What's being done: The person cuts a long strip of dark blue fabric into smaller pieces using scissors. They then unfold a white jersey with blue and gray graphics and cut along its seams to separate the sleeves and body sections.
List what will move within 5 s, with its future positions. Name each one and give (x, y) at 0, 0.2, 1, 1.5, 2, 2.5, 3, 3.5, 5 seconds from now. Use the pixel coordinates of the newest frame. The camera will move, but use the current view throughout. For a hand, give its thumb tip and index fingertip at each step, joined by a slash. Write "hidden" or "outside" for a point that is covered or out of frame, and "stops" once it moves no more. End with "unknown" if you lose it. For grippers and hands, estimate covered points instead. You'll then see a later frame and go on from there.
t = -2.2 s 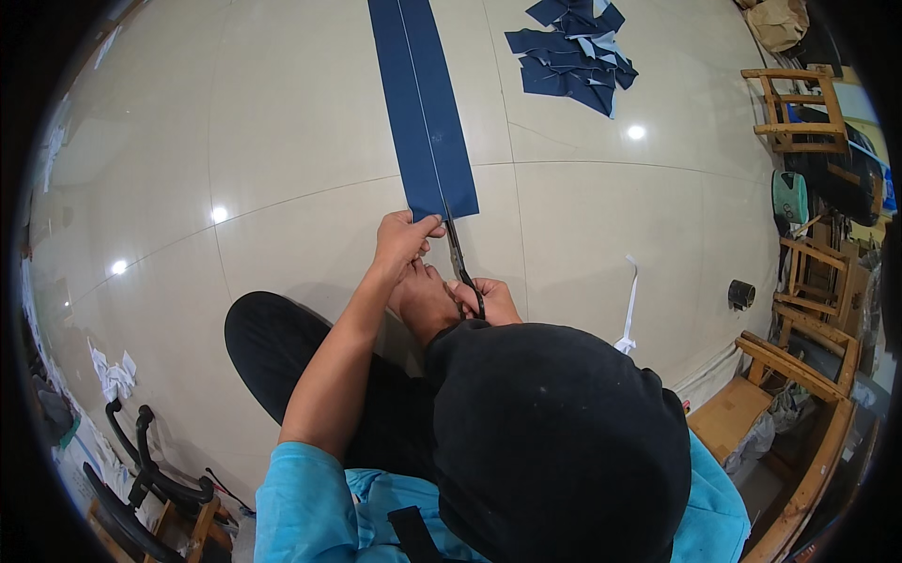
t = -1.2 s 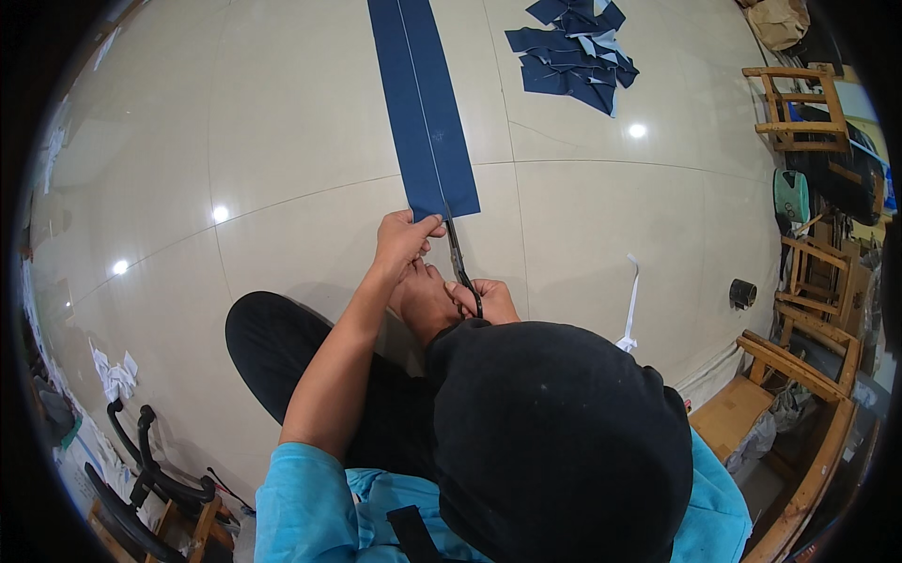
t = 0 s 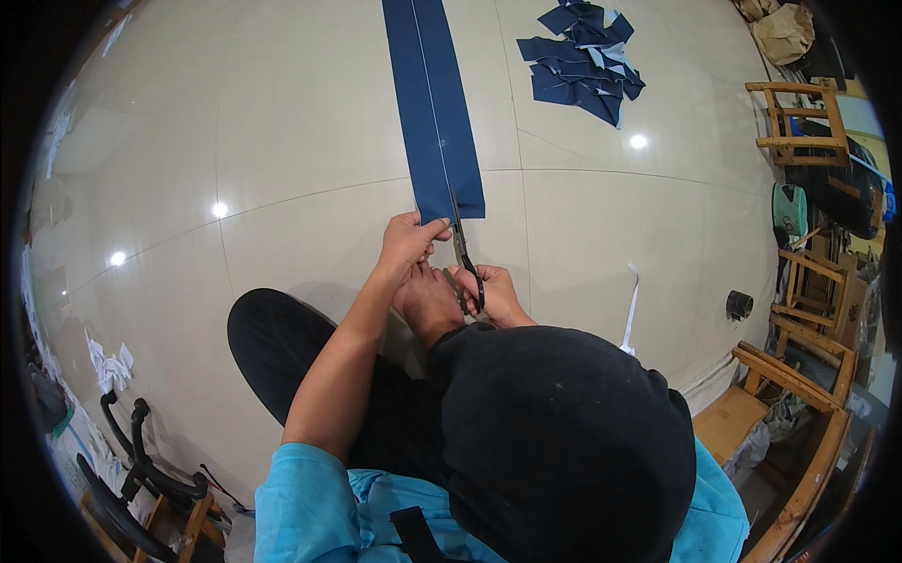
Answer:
black scissors: (462, 248) (462, 249) (462, 240) (460, 236) (461, 237) (459, 224) (459, 222) (458, 216) (454, 188)
right hand: (452, 267)/(461, 288) (452, 268)/(462, 288) (451, 257)/(462, 276) (449, 257)/(462, 273) (448, 258)/(462, 274) (447, 236)/(457, 258) (446, 236)/(457, 255) (445, 226)/(455, 249) (441, 201)/(453, 226)

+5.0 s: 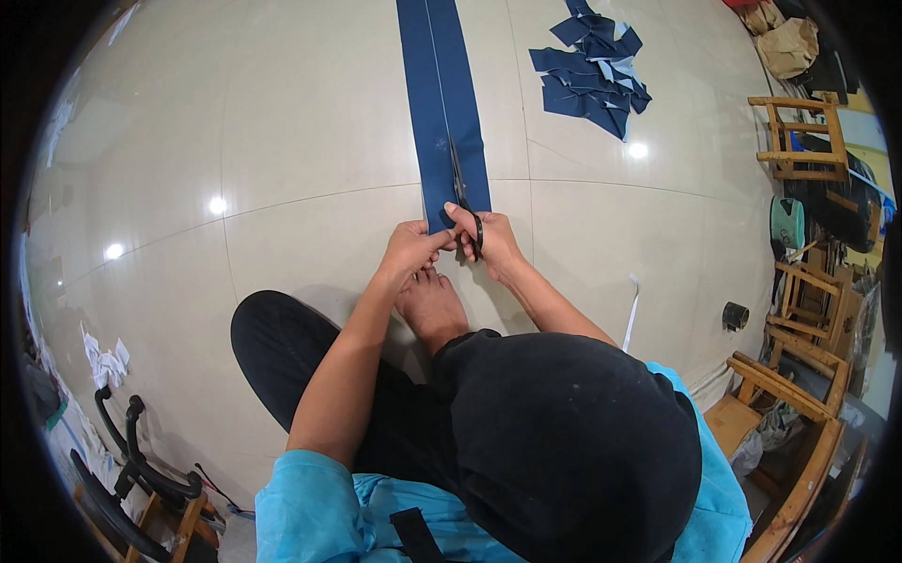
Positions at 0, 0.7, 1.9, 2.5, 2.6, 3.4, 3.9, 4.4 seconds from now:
black scissors: (462, 194) (459, 191) (453, 169) (451, 167) (450, 168) (449, 155) (448, 150) (444, 139)
long dark blue fabric strip: (445, 115) (443, 112) (439, 109) (436, 106) (435, 108) (436, 105) stops
right hand: (449, 207)/(460, 232) (447, 204)/(458, 230) (439, 180)/(453, 204) (435, 182)/(451, 203) (437, 180)/(451, 202) (432, 166)/(448, 187) (430, 160)/(445, 184) (428, 151)/(443, 172)

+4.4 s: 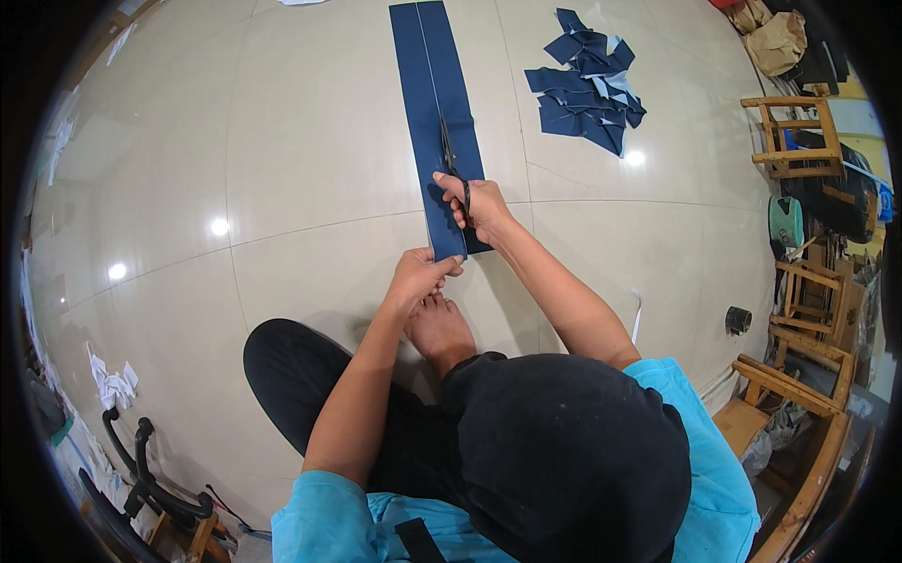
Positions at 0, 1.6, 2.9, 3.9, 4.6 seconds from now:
black scissors: (451, 165) (447, 148) (446, 129) (441, 118) (441, 111)
right hand: (436, 177)/(452, 197) (433, 159)/(447, 182) (428, 138)/(443, 159) (425, 127)/(439, 146) (425, 119)/(439, 140)

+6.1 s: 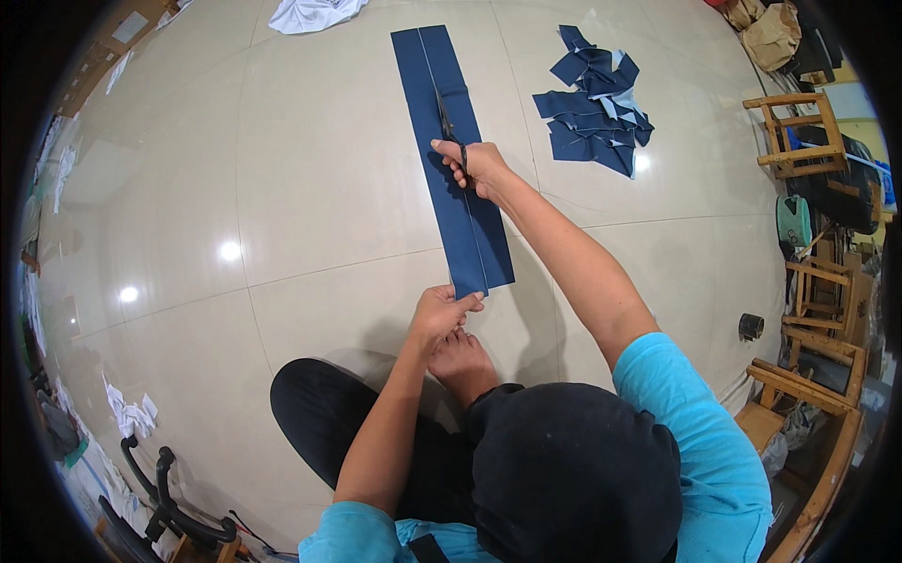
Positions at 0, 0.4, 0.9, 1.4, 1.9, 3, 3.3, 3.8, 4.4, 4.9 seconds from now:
black scissors: (450, 135) (448, 123) (447, 123) (446, 115) (444, 114) (441, 101) (440, 94) (440, 96) (438, 82) (438, 83)
right hand: (431, 145)/(449, 161) (432, 132)/(447, 151) (430, 135)/(446, 149) (429, 123)/(445, 141) (428, 127)/(444, 138) (424, 110)/(440, 126) (423, 102)/(440, 118) (423, 105)/(439, 117) (419, 91)/(438, 105) (423, 92)/(438, 105)

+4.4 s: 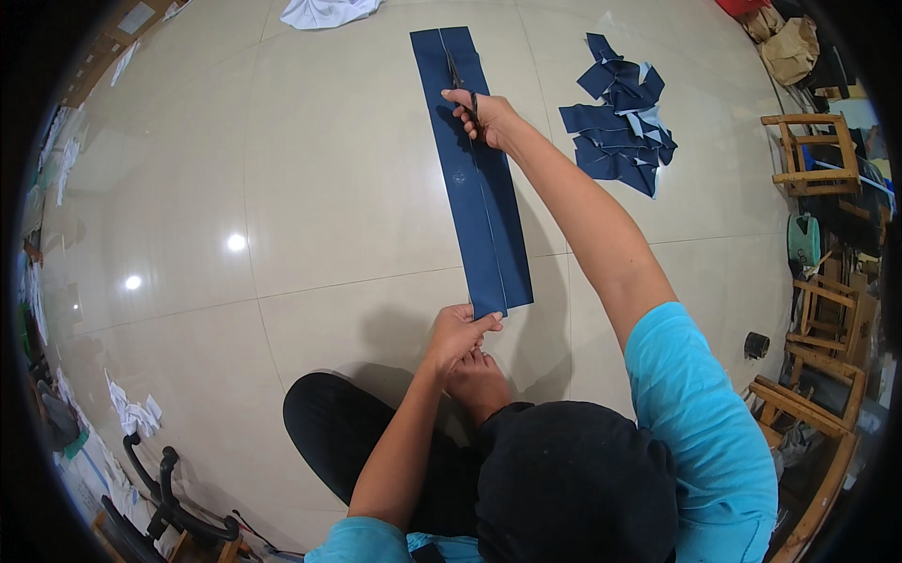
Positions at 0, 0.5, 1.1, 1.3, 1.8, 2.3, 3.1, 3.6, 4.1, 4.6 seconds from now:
black scissors: (459, 86) (460, 87) (456, 83) (456, 82) (456, 73) (455, 72) (454, 64) stops
left hand: (499, 315)/(495, 324) (500, 316)/(496, 325) (498, 319)/(493, 330) (493, 311)/(479, 321) (520, 317)/(519, 274) stops
right hand: (440, 95)/(458, 110) (443, 96)/(459, 110) (439, 91)/(457, 103) (438, 95)/(454, 106) (437, 86)/(452, 102) (437, 86)/(453, 100) (437, 76)/(453, 92) (437, 78)/(453, 92) (436, 72)/(451, 87) (437, 72)/(452, 85)

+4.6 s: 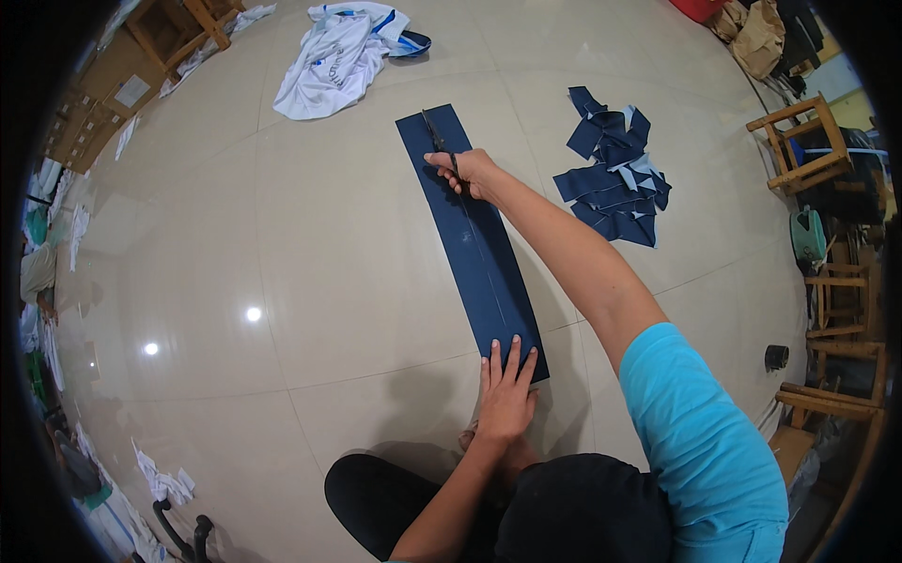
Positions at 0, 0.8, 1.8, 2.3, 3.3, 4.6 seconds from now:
black scissors: (441, 146) (580, 350) (568, 369) stops
long dark blue fabric strip: hidden (442, 234) (438, 260) (446, 239) (571, 189) hidden
narrow dark blue fabric strip: hidden (482, 233) (509, 220) (594, 185) hidden hidden
pile of blue fabric scraps: (615, 173) (615, 173) (615, 173) (597, 165) (583, 258) (613, 272)
white jersey with blue graphics: (338, 59) (338, 59) (338, 59) (338, 59) (332, 61) (275, 182)
right hand: (425, 158)/(442, 169) (565, 366)/(588, 371) (532, 244)/(532, 236) (568, 175)/(588, 140) (600, 311)/(589, 275) (617, 305)/(614, 268)

